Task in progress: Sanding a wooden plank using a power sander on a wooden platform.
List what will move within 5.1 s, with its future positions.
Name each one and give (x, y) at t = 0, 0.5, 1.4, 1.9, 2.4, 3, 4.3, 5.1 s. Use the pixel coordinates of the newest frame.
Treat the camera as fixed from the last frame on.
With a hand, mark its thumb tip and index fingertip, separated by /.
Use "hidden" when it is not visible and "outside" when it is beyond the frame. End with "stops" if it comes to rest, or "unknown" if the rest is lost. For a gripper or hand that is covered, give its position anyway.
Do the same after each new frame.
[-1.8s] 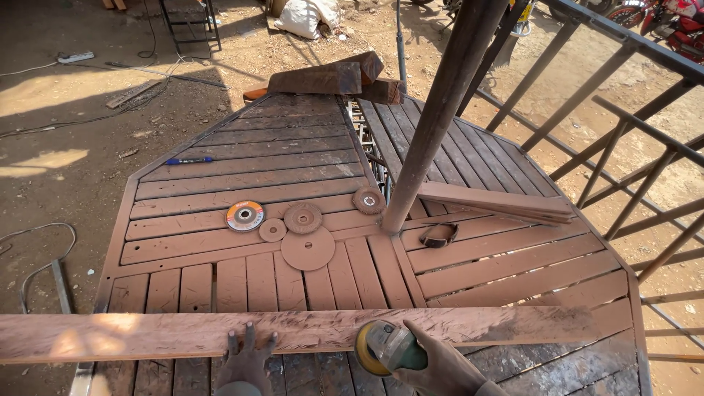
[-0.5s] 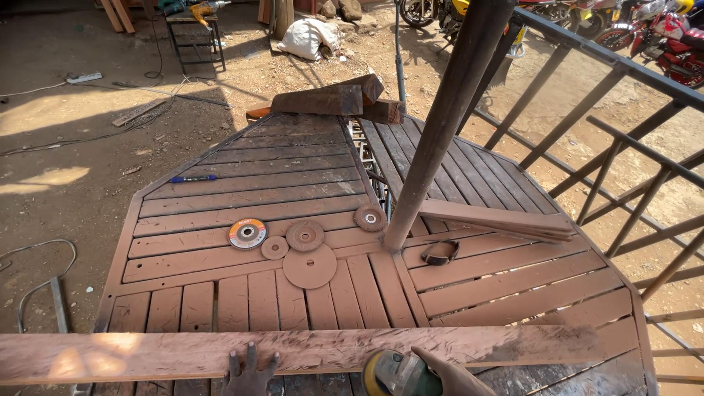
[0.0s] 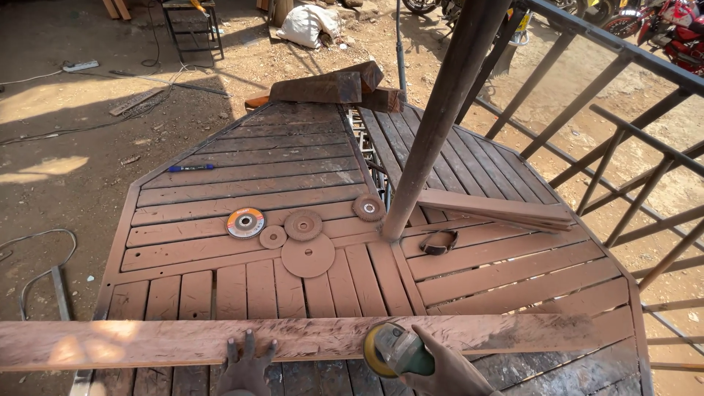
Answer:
green power sander with yellow disc: (397, 350) (390, 360) (405, 351) (418, 342) (414, 340) (417, 340) (402, 348) (361, 362)
left hand: (266, 376)/(274, 340) (270, 395)/(279, 343) (278, 365)/(277, 341) (275, 380)/(277, 348) (268, 385)/(276, 345) (264, 391)/(275, 344) (260, 382)/(279, 344) (265, 386)/(280, 344)
right hand: (403, 378)/(414, 323) (396, 386)/(405, 329) (408, 373)/(422, 323) (422, 365)/(433, 317) (419, 362)/(431, 316) (421, 364)/(432, 312) (409, 371)/(418, 321) (364, 391)/(378, 329)

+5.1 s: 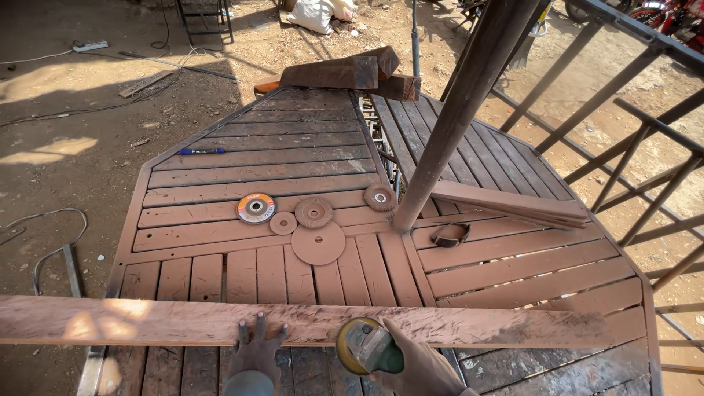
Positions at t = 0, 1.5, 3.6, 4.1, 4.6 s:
green power sander with yellow disc: (370, 348) (368, 340) (293, 322) (396, 329) (331, 351)
right hand: (373, 376)/(387, 316) (372, 371)/(384, 311) (293, 344)/(317, 301) (384, 350)/(420, 311) (323, 372)/(358, 319)

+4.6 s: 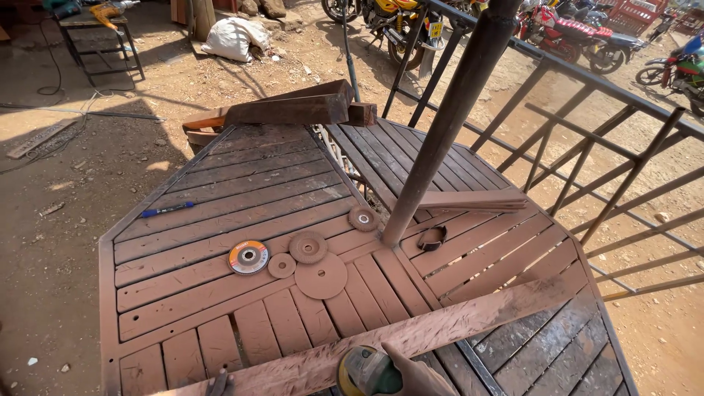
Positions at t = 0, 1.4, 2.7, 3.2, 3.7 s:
green power sander with yellow disc: (368, 372) (369, 363) (455, 342) (376, 368) (486, 337)
left hand: (232, 376)/(235, 365) outside/(244, 369) unknown
right hand: (370, 395)/(381, 335) (370, 385)/(387, 333) (458, 363)/(472, 323) (381, 395)/(392, 339) (489, 360)/(503, 319)

